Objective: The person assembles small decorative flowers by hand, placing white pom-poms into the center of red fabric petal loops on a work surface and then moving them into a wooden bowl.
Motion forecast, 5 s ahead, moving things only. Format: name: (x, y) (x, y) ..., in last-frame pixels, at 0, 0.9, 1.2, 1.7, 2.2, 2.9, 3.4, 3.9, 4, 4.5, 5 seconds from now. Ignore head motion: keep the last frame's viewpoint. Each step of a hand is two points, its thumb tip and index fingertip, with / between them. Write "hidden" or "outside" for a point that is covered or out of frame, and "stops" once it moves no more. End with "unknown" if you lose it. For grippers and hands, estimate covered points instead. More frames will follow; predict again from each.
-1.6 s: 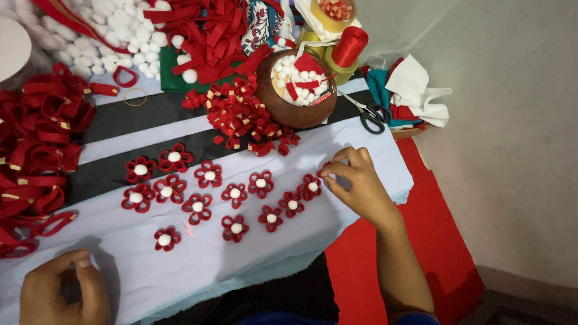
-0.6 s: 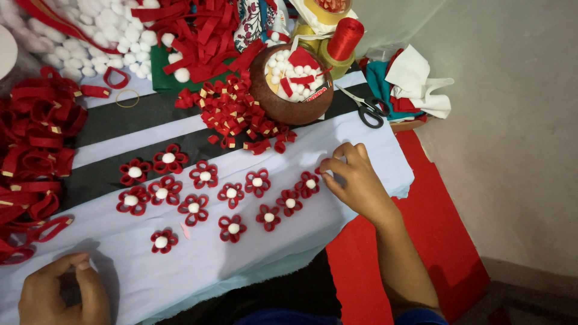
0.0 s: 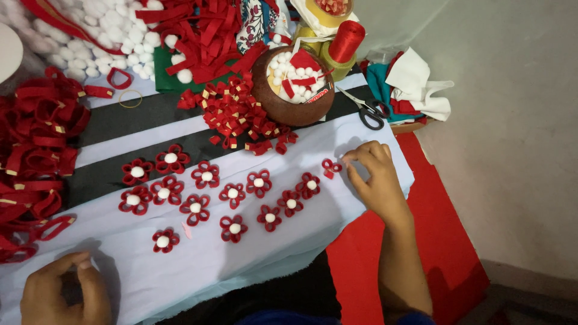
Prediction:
small red fabric petal loop: (329, 174) (335, 182) (331, 184) (329, 174) (318, 168) (317, 166) (314, 173) stops
left hand: (83, 263)/(83, 254) (84, 262)/(83, 251) (81, 272)/(83, 253) (81, 257)/(80, 244) (81, 255)/(81, 243) (83, 255)/(83, 244) (88, 255)/(87, 243) (98, 260)/(98, 246) (102, 258)/(102, 244) (108, 256)/(109, 246) (109, 256)/(109, 244)
right hand: (346, 165)/(341, 159) (347, 192)/(336, 189) (335, 193)/(334, 189) (333, 179)/(328, 174) (318, 172)/(314, 168) (321, 171)/(317, 159) (342, 159)/(339, 146) (344, 165)/(338, 159) stops

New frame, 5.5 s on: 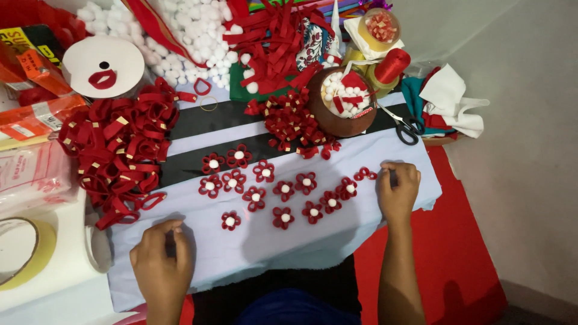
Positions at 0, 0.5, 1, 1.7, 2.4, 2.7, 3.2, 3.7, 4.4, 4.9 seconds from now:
small red fabric petal loop: hidden hidden (316, 141) (378, 154) (399, 184) (398, 185) (392, 188) (394, 193) (377, 188) (379, 188)
left hand: (176, 234)/(178, 225) (174, 236)/(178, 223) (171, 238)/(173, 225) (171, 238)/(172, 224) (165, 237)/(166, 226) (165, 238)/(166, 227) (165, 239)/(167, 230) stops
right hand: (387, 171)/(382, 165) (400, 165)/(397, 157) (311, 141)/(314, 133) (382, 158)/(382, 154) (406, 189)/(399, 183) (410, 184)/(402, 177) (391, 196)/(392, 181) (396, 194)/(392, 192) (377, 190)/(377, 188) (377, 190)/(378, 188)

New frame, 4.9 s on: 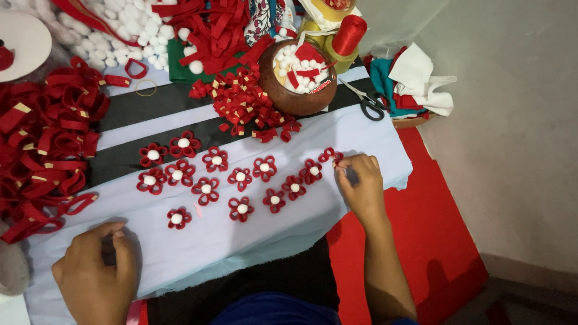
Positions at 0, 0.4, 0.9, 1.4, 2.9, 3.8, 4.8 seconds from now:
small red fabric petal loop: hidden hidden hidden hidden (352, 162) (339, 189) (340, 173)
left hand: (117, 238)/(120, 228) (118, 238)/(119, 226) (121, 241)/(122, 229) (128, 242)/(130, 228) (128, 240)/(130, 228) (125, 239)/(126, 230) (129, 242)/(129, 236)
right hand: (339, 168)/(339, 166) (355, 170)/(351, 169) (282, 132)/(273, 124) (280, 120)/(284, 120) (356, 165)/(354, 165) (341, 197)/(340, 190) (340, 178)/(340, 170)

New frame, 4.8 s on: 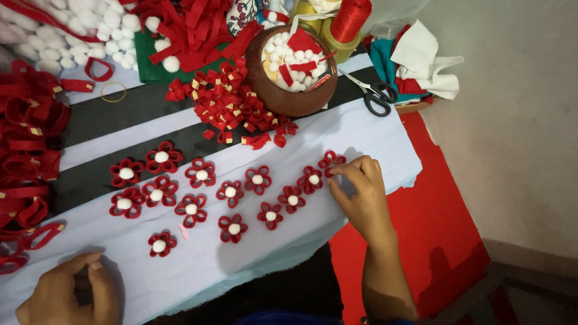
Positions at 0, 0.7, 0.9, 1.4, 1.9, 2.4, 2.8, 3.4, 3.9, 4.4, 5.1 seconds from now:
right hand: (330, 178)/(330, 170) (364, 171)/(354, 165) (359, 169)/(351, 158) (357, 169)/(347, 157) (344, 175)/(345, 167) (336, 182)/(345, 166) (332, 177)/(344, 170) (327, 178)/(334, 160) (332, 177)/(332, 172) (337, 176)/(339, 167) (354, 164)/(348, 157)

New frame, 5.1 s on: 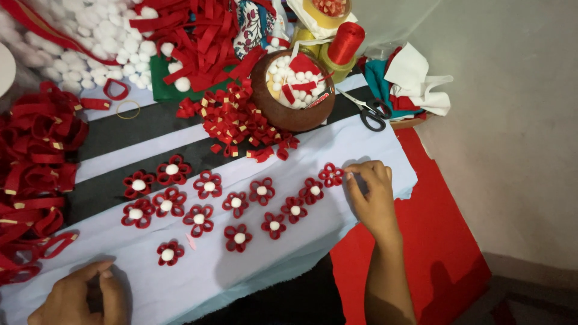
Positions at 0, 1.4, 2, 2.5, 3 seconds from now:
white pom-pom: hidden hidden (352, 132) (341, 169) (339, 167)
left hand: (110, 268)/(112, 262) (104, 261)/(109, 247) (113, 259)/(111, 246) stops
right hand: (349, 175)/(343, 168) (275, 70)/(274, 66) (353, 133)/(354, 131) (343, 173)/(341, 162) (355, 169)/(349, 161)

